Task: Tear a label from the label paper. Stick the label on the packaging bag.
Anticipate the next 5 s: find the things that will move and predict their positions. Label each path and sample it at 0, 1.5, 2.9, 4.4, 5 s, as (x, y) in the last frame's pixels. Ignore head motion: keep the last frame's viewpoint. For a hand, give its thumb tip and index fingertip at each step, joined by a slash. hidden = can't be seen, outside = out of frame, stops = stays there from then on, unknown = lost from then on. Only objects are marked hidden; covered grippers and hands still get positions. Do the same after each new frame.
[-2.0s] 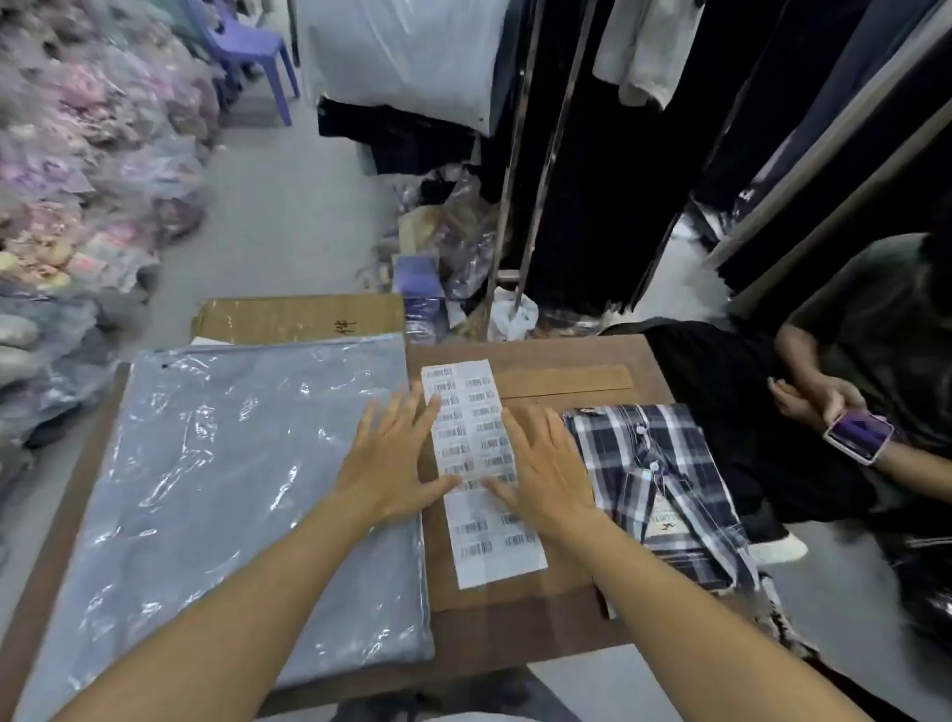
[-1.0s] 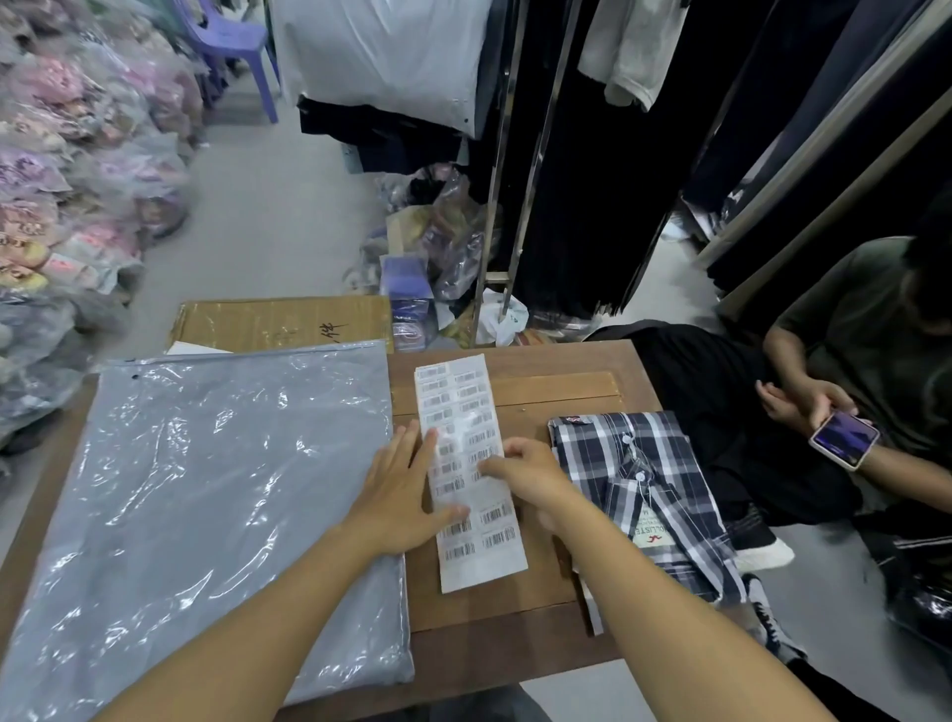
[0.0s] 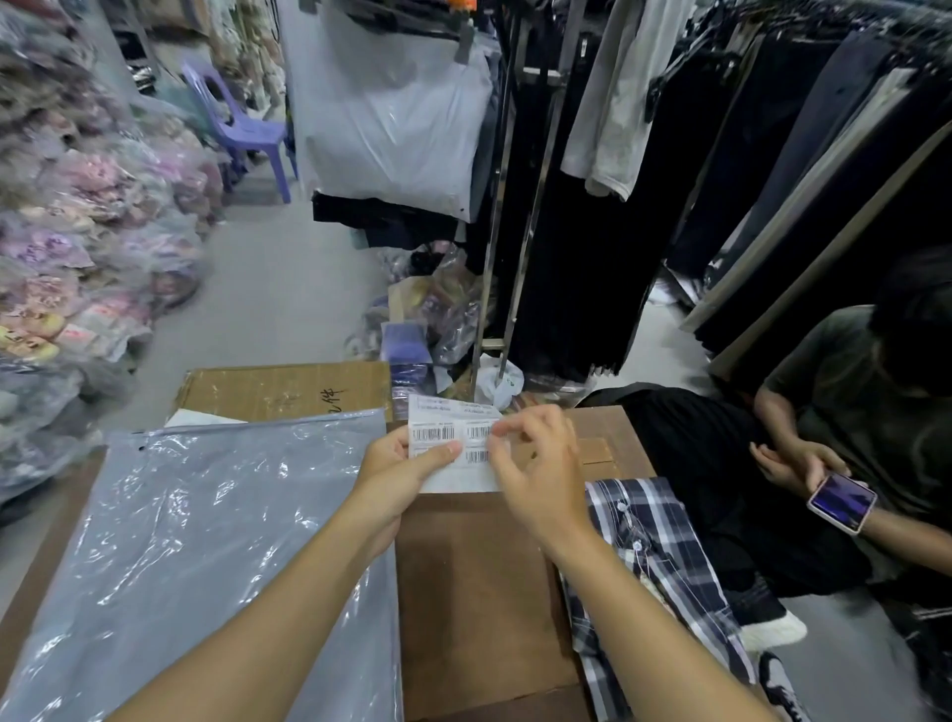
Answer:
white barcode label sheet: (454, 444) (449, 461) (495, 559) stops
small barcode sticker: hidden hidden (497, 485) (420, 488) (403, 506)
translucent gray zip packaging bag: (223, 581) (223, 581) (223, 581) (264, 608) (286, 620)
left hand: (462, 448)/(458, 430) (468, 483)/(468, 464) (498, 484)/(489, 506) (381, 570)/(364, 466) (391, 505)/(385, 489)
right hand: (492, 437)/(493, 432) (479, 478)/(472, 484) (510, 475)/(506, 487) (436, 484)/(443, 472) (414, 503)/(423, 489)

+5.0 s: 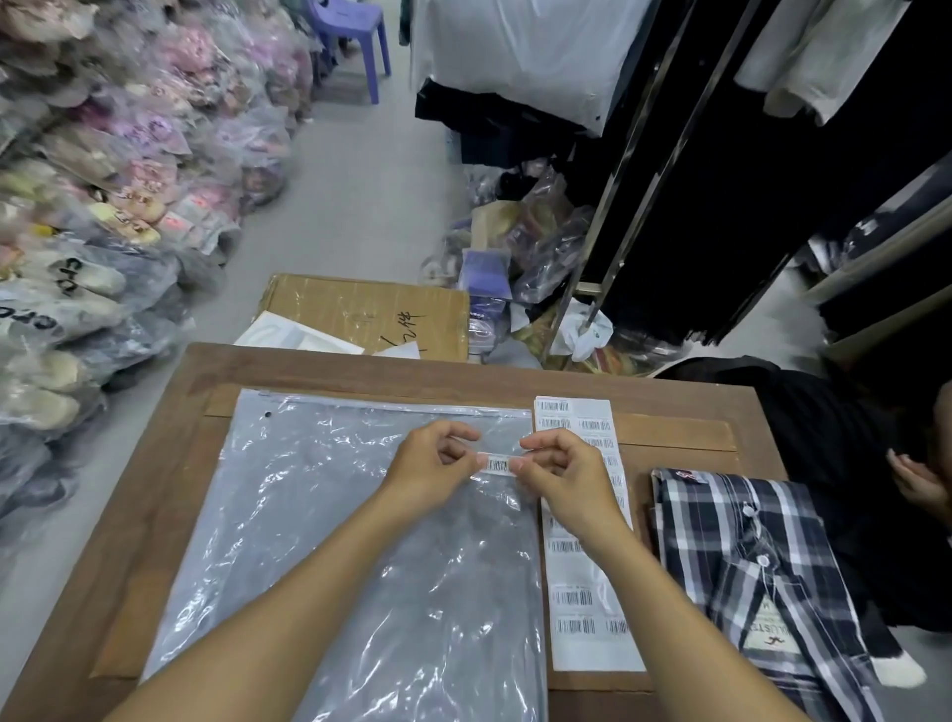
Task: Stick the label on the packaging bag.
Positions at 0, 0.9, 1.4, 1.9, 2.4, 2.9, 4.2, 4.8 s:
small barcode sticker: (497, 464) (500, 441) (497, 440) (495, 444) (494, 438) (497, 443) (416, 584) (352, 602)
translucent gray zip packaging bag: (364, 563) (364, 563) (364, 563) (364, 563) (364, 563) (364, 563) (256, 478) (240, 469)
left hand: (485, 462)/(478, 441) (486, 433)/(479, 401) (483, 435)/(477, 407) (492, 442)/(471, 413) (495, 425)/(468, 412) (482, 428)/(470, 414) (470, 418)/(434, 437) (379, 437)/(398, 411)
right hand: (510, 464)/(521, 450) (510, 438)/(521, 429) (512, 436)/(524, 428) (506, 441)/(528, 430) (499, 426)/(532, 428) (512, 431)/(534, 431) (448, 472)/(445, 479) (393, 496)/(421, 476)

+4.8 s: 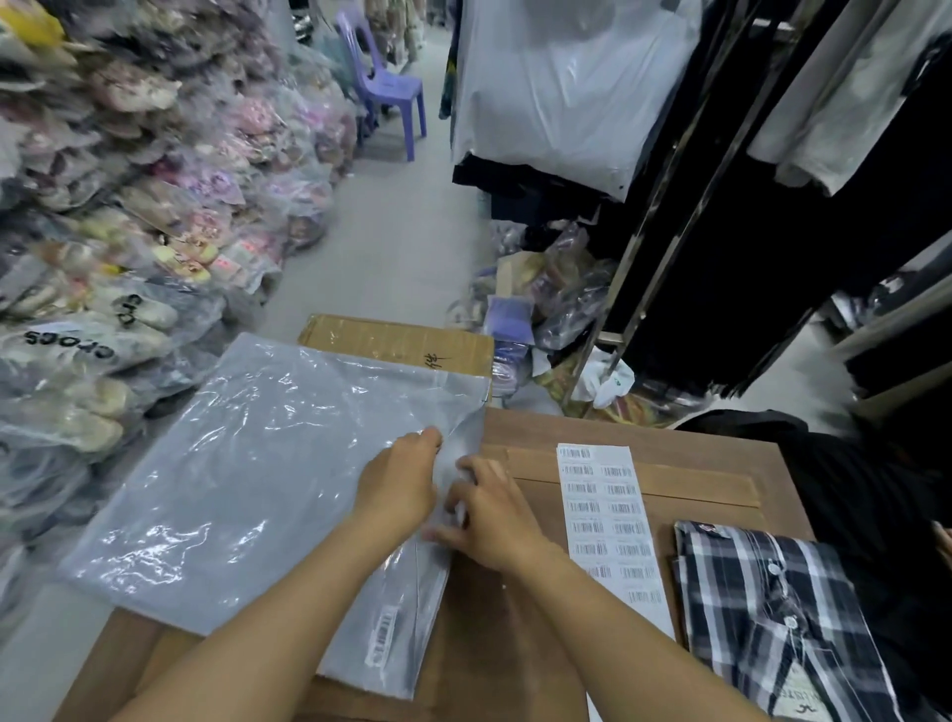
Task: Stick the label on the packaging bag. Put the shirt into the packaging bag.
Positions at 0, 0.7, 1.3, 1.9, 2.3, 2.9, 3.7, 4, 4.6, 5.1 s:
small barcode sticker: (382, 636) (394, 641) hidden hidden hidden hidden hidden hidden (407, 674) (407, 674)
translucent gray zip packaging bag: (283, 499) (277, 520) (393, 479) (393, 479) (393, 479) (393, 479) (393, 479) (393, 479) (393, 479) (278, 530)
folded plaid shirt: (781, 625) (781, 625) (781, 625) (801, 677) (826, 690) (813, 688) (761, 567) (635, 463) (535, 400) (614, 436)
left hand: (416, 474)/(433, 451) (426, 470)/(436, 447) (669, 555)/(639, 540) (724, 596)/(686, 610) (760, 617)/(731, 622) (760, 635)/(732, 620) (703, 518)/(718, 531) (574, 437)/(587, 438) (493, 410)/(501, 404) (477, 517)/(465, 500)
right hand: (424, 533)/(451, 515) (440, 539)/(444, 482) (717, 522)/(722, 510) (850, 628)/(891, 670) (888, 631)/(936, 678) (843, 644)/(874, 678) (814, 533)/(777, 532) (768, 403)/(678, 419) (572, 422)/(549, 411) (646, 447)/(614, 432)

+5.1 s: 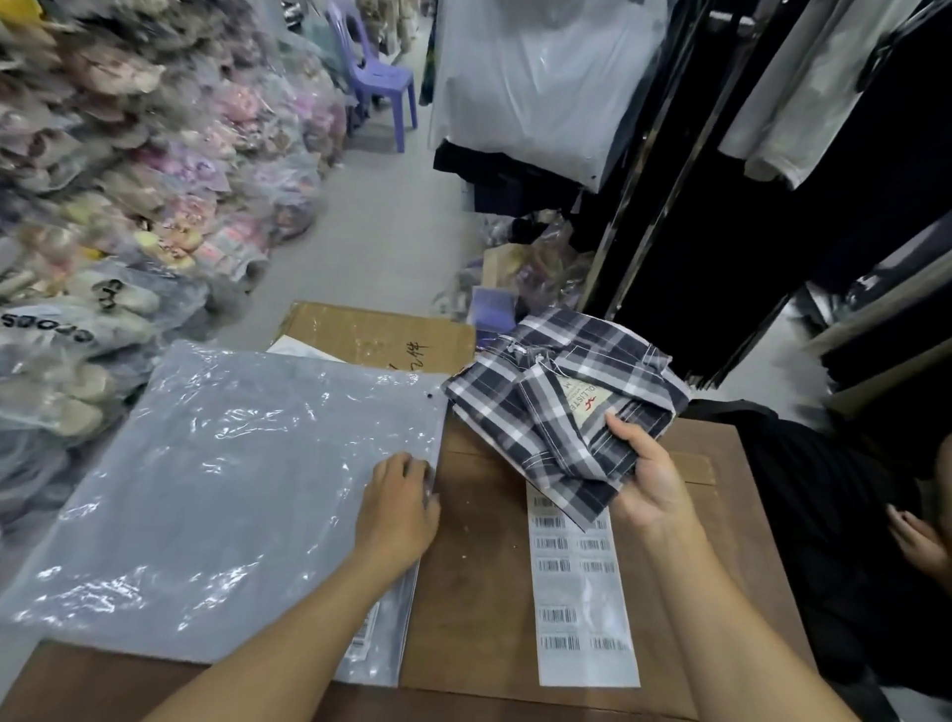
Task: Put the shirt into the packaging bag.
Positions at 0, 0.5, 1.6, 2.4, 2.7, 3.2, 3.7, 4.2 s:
small barcode sticker: (361, 637) (377, 599) (371, 568) (356, 565) (351, 564) (412, 629) (443, 617) (468, 595)
translucent gray zip packaging bag: (245, 503) (249, 493) (278, 458) (294, 457) (293, 457) (329, 488) (339, 486) (353, 486)
folded plaid shirt: (565, 409) (564, 426) (434, 471) (331, 450) (290, 442) (333, 473) (342, 475) (369, 472)
left hand: (439, 491)/(429, 475) (410, 456)/(423, 451) (424, 421)/(431, 410) (422, 433)/(436, 424) (420, 437)/(435, 428) (485, 488)/(494, 481) (533, 383)/(541, 366) (522, 350)/(524, 361)
right hand: (594, 420)/(572, 409) (606, 452)/(566, 430) (466, 453)/(459, 462) unknown

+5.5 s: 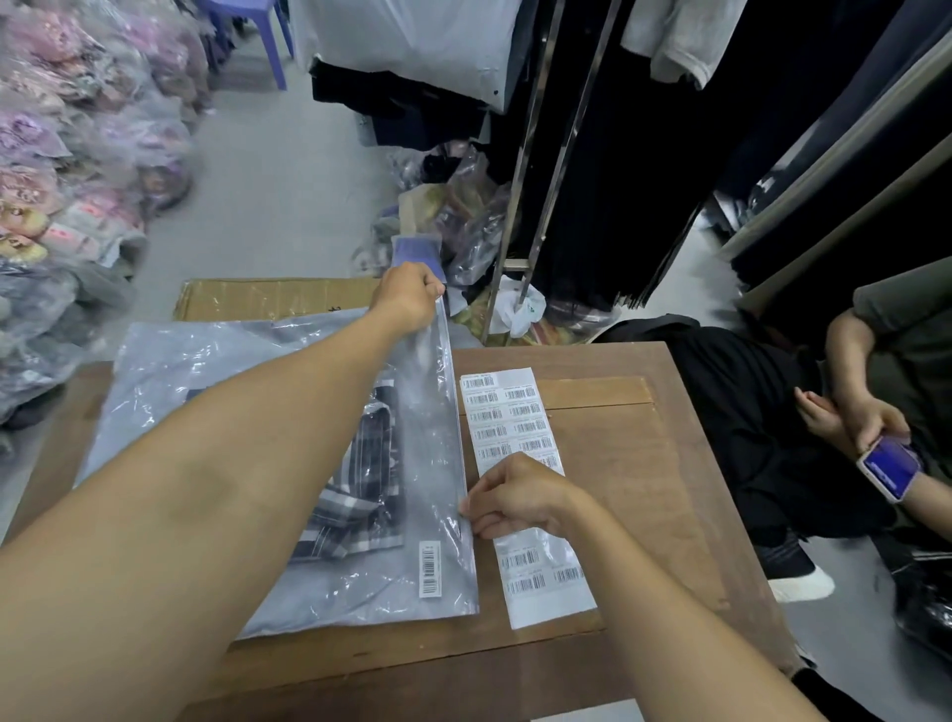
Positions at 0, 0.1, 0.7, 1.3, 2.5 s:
small barcode sticker: (430, 569) (429, 568) (441, 567) (498, 460) (466, 284)
translucent gray zip packaging bag: (290, 469) (290, 468) (308, 469) (322, 463) (380, 424)
folded plaid shirt: (345, 484) (346, 483) (362, 481) (337, 459) (393, 397)
left hand: (426, 284)/(438, 291) (426, 282)/(438, 290) (432, 277)/(446, 288) (374, 357)/(346, 321) (249, 389)/(236, 393)
right hand: (464, 512)/(462, 515) (470, 530)/(467, 529) (491, 606)/(491, 603) (519, 474)/(523, 471) (511, 369)/(515, 382)

